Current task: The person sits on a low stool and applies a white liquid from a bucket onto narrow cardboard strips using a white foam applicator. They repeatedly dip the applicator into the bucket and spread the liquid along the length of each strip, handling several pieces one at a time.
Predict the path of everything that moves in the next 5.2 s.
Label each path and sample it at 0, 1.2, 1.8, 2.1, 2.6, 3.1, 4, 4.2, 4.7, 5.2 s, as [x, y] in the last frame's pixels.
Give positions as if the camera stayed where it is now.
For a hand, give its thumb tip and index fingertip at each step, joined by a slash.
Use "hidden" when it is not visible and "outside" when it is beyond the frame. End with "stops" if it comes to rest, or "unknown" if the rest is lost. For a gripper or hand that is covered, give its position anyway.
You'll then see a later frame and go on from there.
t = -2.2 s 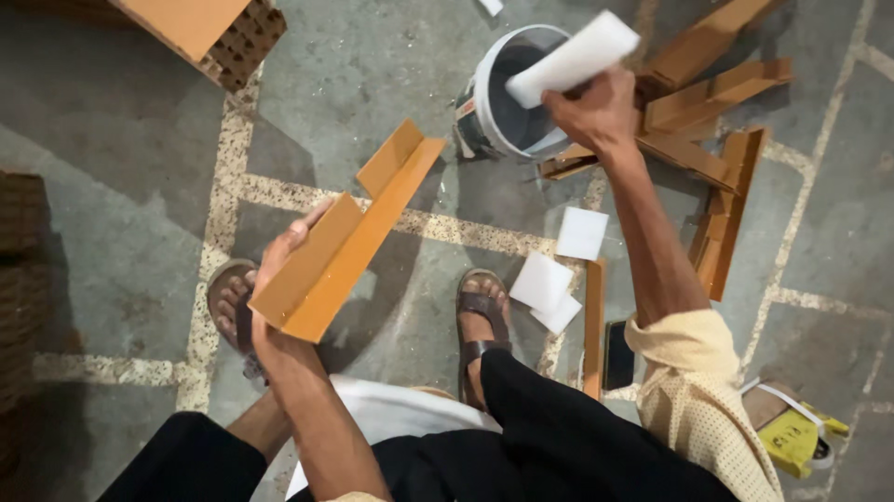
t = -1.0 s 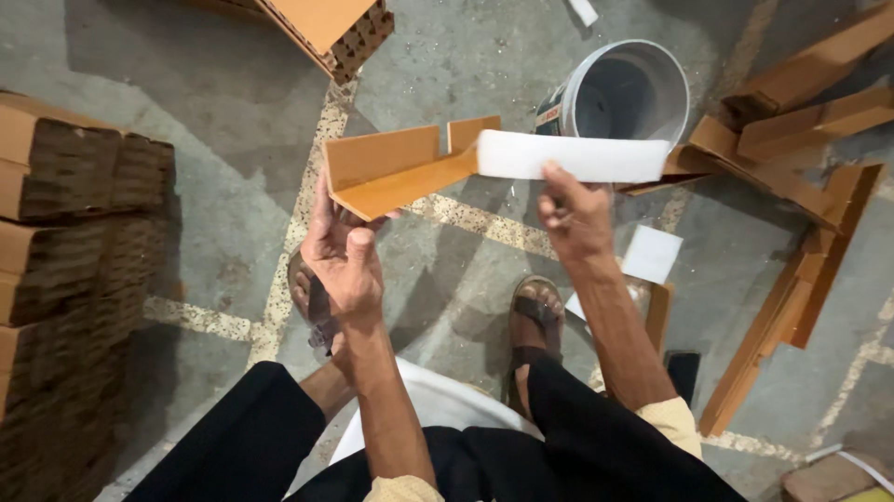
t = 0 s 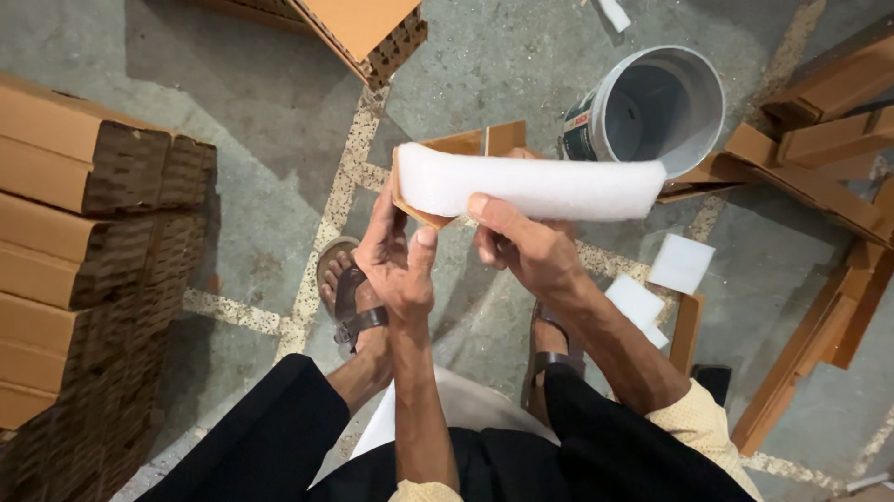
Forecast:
white foam applicator strip: [528, 187] [560, 188] [542, 194] [670, 166] [667, 201] [655, 200] [490, 85] [499, 113] [489, 114] [583, 125]
notched cardboard angle strip: [461, 145] [448, 173] [479, 143] [453, 153] [475, 110] [502, 179] [489, 192] stops
left hand: [433, 228]/[399, 172] [447, 227]/[424, 165] [460, 210]/[463, 185] [463, 184]/[462, 173] [464, 145]/[485, 136] [482, 189]/[512, 195] [475, 220]/[497, 218] [476, 219]/[497, 217] [476, 215]/[495, 221] [468, 209]/[493, 214]
right hand: [487, 205]/[488, 198] [505, 201]/[504, 185] [494, 217]/[490, 210] [618, 184]/[618, 165] [609, 204]/[634, 200] [596, 192]/[622, 186] [503, 124]/[501, 114] [513, 146]/[511, 144] [509, 145]/[505, 134] [554, 161]/[548, 153]

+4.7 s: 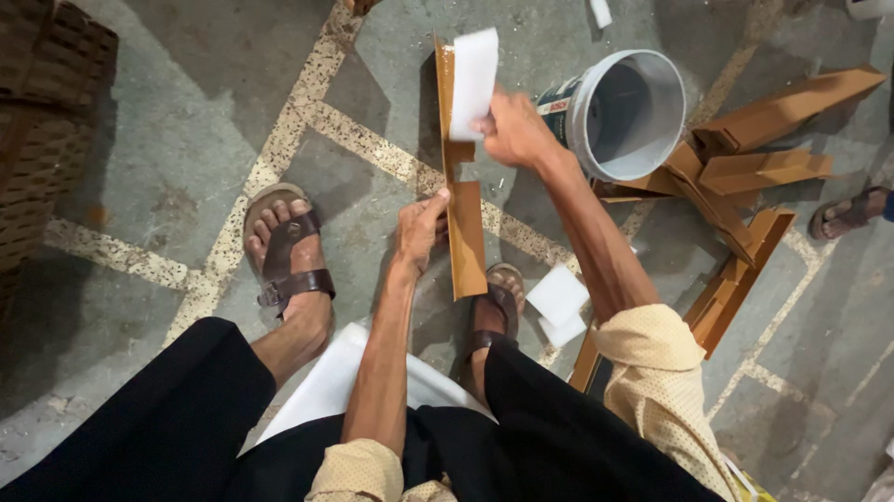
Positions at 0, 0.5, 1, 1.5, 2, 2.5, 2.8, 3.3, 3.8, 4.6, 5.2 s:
white foam applicator strip: [472, 84] [579, 118] [500, 193] [687, 165] [637, 74] [702, 113] [632, 153] [516, 190] [514, 164] [669, 94] [636, 104]
notched cardboard angle strip: [460, 170] [458, 164] [462, 160] [467, 170] [481, 145] [483, 142] [485, 141] [480, 136] [479, 137] [473, 134] [484, 127]
left hand: [442, 191]/[457, 201] [434, 183]/[457, 193] [448, 184]/[463, 195] [445, 196]/[466, 202] [453, 207]/[464, 215] [470, 200]/[486, 207] [474, 199]/[489, 210] [475, 201]/[484, 218] [471, 203]/[478, 217] [448, 200]/[465, 213] [469, 204]/[486, 202]
right hand: [487, 123]/[484, 110] [542, 150]/[537, 140] [505, 216]/[483, 201] [632, 176]/[640, 167] [628, 113]/[633, 109] [679, 123]/[671, 134] [617, 180]/[611, 181] [509, 184]/[511, 162] [514, 166]/[504, 159] [638, 111]/[653, 93] [619, 140]/[621, 138]

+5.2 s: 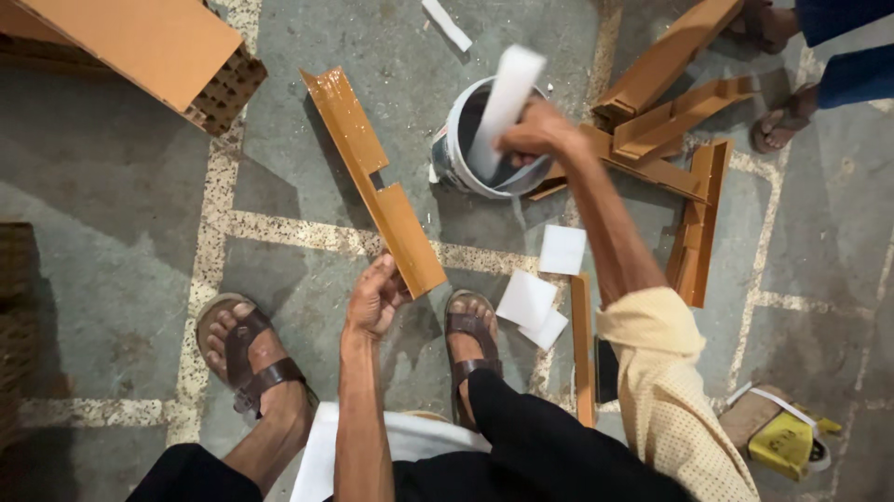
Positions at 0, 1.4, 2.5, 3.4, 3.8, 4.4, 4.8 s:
white foam applicator strip: [503, 109] [415, 187] [426, 185] [444, 255] [414, 198] [427, 224] [466, 273]
left hand: [386, 259]/[406, 248] [379, 252]/[395, 255] [373, 248]/[389, 250] [370, 246]/[383, 237] [370, 246]/[379, 235] [376, 245]/[382, 231] [374, 254]/[361, 221]
right hand: [502, 146]/[505, 142] [397, 188]/[393, 183] [416, 217]/[416, 205] [437, 286]/[435, 275] [401, 224]/[400, 213] [411, 248]/[407, 235] [443, 305]/[444, 293]

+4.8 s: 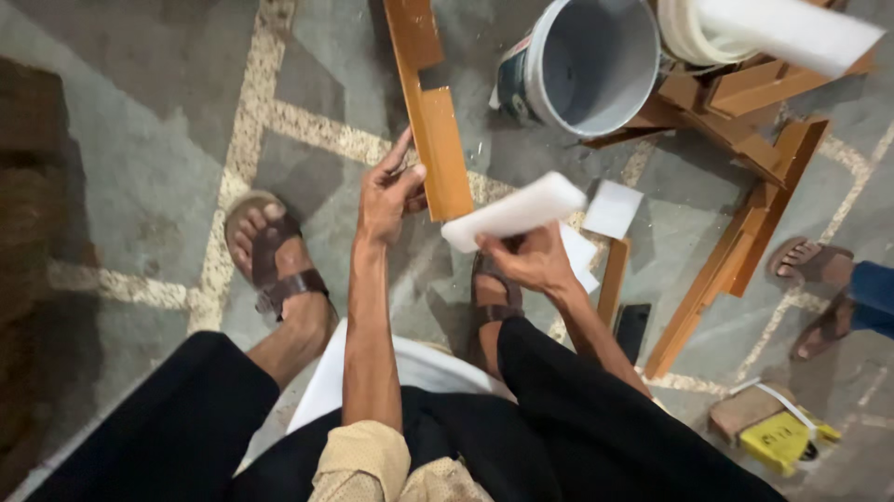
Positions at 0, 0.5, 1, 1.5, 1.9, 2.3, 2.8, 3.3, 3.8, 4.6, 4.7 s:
white foam applicator strip: [514, 212] [616, 230] [656, 243] [611, 247] [617, 233] [648, 227] [743, 130] [734, 152] [777, 276] [820, 276] [848, 259]
notched cardboard angle strip: [429, 100] outside [415, 71] [435, 74] outside outside outside outside outside hidden hidden
notched cardboard angle strip: [726, 131] [726, 131] [726, 131] [726, 131] [726, 131] [726, 131] [726, 131] [693, 145] [732, 174] [649, 204] [657, 197]
left hand: [417, 174]/[407, 135] outside [315, 135]/[323, 158] [447, 213]/[439, 179] [408, 29]/[405, 22] outside [421, 134]/[388, 92] [438, 125]/[392, 76] [588, 251]/[605, 156] [541, 255]/[540, 195] [540, 254]/[539, 198]
right hand: [482, 242]/[485, 229] [571, 222]/[581, 204] [608, 221]/[621, 205] [571, 226]/[578, 212] [572, 216]/[585, 201] [621, 199]/[636, 187] [700, 134]/[782, 143] [693, 159]/[782, 150] [657, 225]/[721, 202] [744, 251]/[804, 237] [728, 235]/[789, 203]

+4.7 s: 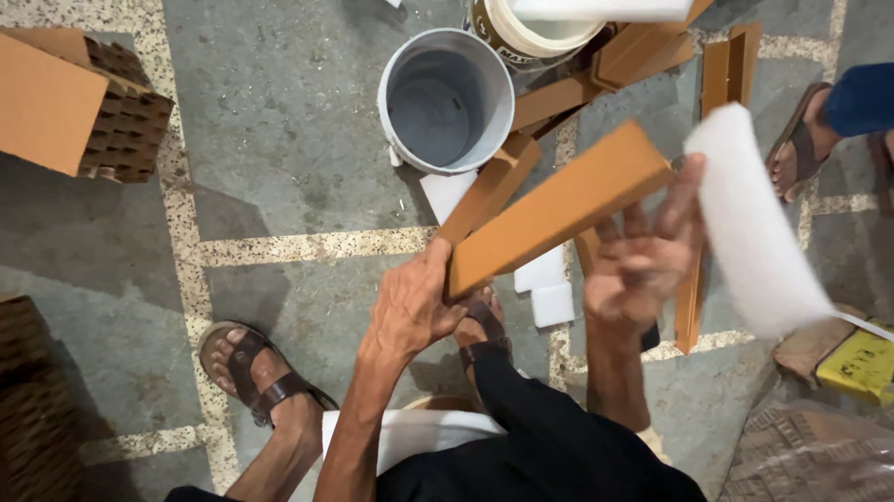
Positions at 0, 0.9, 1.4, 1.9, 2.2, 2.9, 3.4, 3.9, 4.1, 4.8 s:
white foam applicator strip: [754, 223] [531, 193] [455, 173] [480, 172] [474, 56] [430, 82] [486, 24] [512, 94] [581, 7] outside
notched cardboard angle strip: [556, 212] [308, 202] [271, 134] [272, 201] [326, 228] [348, 225] [311, 192] [377, 172] [385, 172] [407, 167]
notched cardboard angle strip: [492, 188] [439, 242] stops
left hand: [474, 301]/[449, 252] [335, 210]/[298, 181] [394, 233]/[370, 205] [320, 258]/[312, 205] [331, 270]/[358, 218] [362, 295]/[387, 263] [342, 284]/[351, 250] [382, 301]/[387, 235] [385, 305]/[393, 236] [402, 322]/[405, 231]
right hand: [614, 243]/[687, 173] [455, 288]/[522, 162] [412, 268]/[491, 143] [469, 158]/[497, 111] [464, 111]/[475, 84] [442, 104]/[438, 103] [471, 69]/[478, 68] [504, 110]/[506, 122] [551, 65]/[537, 69] outside

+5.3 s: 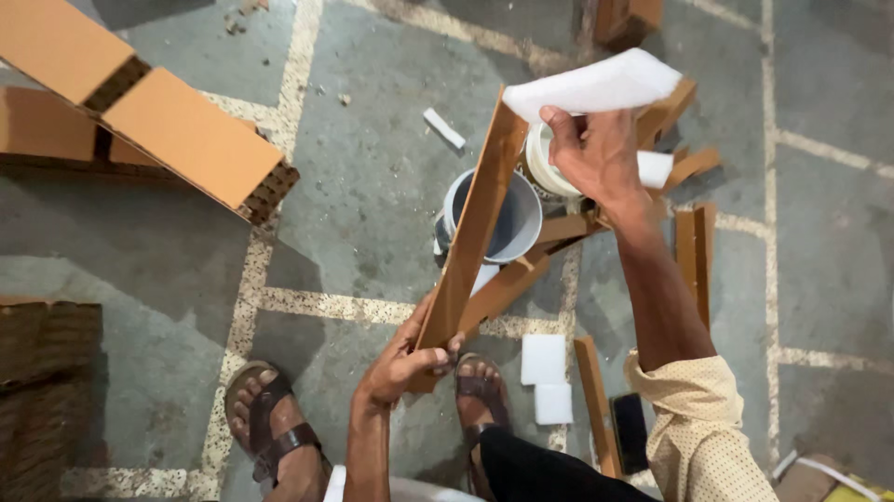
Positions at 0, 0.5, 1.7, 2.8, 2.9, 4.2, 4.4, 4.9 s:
white foam applicator strip: [592, 86] [541, 119] [640, 9] outside outside [673, 104] outside outside
notched cardboard angle strip: [472, 237] [456, 209] [475, 209] [472, 178] [474, 180] [455, 157] [464, 168] [463, 168]
left hand: [440, 360]/[450, 286] [439, 334]/[447, 248] [454, 331]/[463, 250] [442, 333]/[444, 246] [445, 331]/[443, 246] [429, 328]/[432, 241] [432, 334]/[439, 242] [428, 340]/[437, 250]
right hand: [548, 109]/[545, 103] [508, 157]/[500, 160] [590, 43]/[580, 35] outside outside [581, 128]/[568, 113] outside [647, 2]/outside

